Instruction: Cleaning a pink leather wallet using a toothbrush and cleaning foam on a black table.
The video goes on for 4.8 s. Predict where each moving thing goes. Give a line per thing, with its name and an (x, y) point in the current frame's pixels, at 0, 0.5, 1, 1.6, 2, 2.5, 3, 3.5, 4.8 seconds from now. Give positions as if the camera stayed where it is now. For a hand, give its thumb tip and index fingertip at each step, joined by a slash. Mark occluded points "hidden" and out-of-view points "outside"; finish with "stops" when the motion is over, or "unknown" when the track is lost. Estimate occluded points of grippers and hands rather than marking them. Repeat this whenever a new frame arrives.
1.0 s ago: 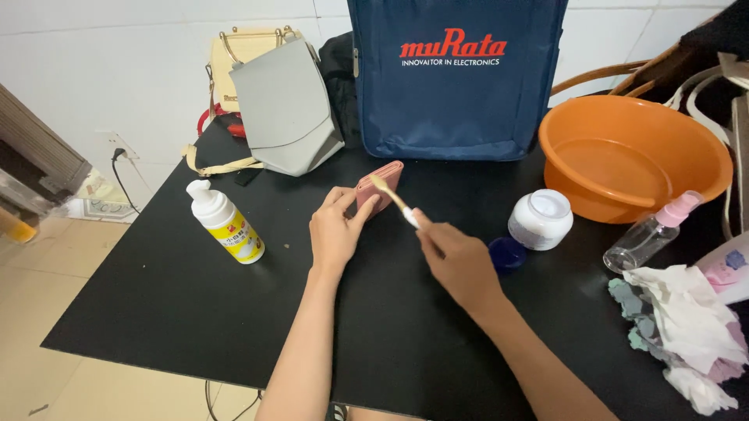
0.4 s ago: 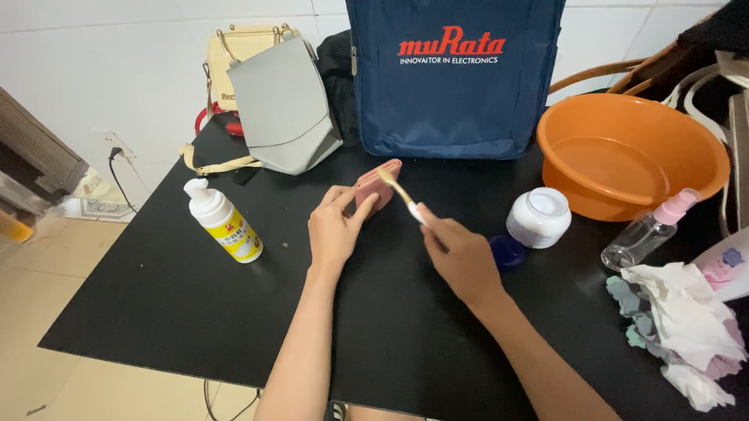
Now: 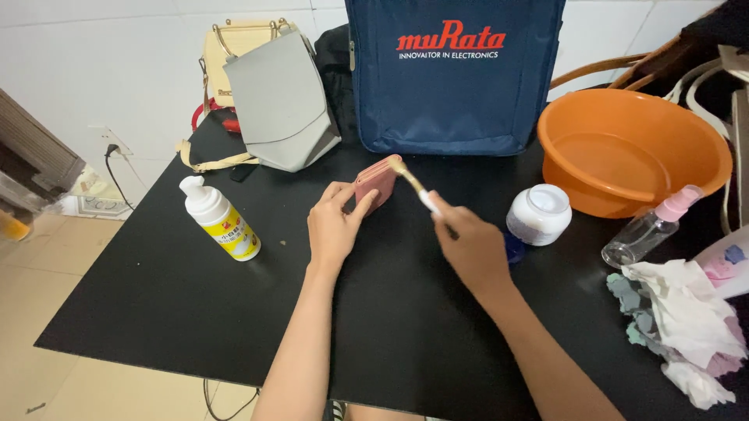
pink leather wallet: (377, 182) (373, 185) (383, 197) (369, 196) (361, 194) (351, 186) (340, 179) stops
toothbrush: (423, 194) (407, 198) (407, 202) (408, 206) (408, 211) (408, 208) (395, 219) (415, 198) (401, 204)
left hand: (376, 194)/(364, 193) (373, 193)/(362, 197) (370, 190)/(367, 200) (350, 188)/(357, 204) (340, 190)/(348, 208) (328, 189)/(341, 201) (318, 188)/(334, 197) (320, 179)/(337, 190) (317, 180)/(326, 201)
right hand: (436, 217)/(430, 197) (421, 223)/(421, 219) (421, 225)/(416, 206) (422, 232)/(414, 216) (421, 234)/(415, 220) (418, 233)/(413, 215) (409, 240)/(401, 222) (423, 222)/(418, 200) (418, 235)/(411, 203)

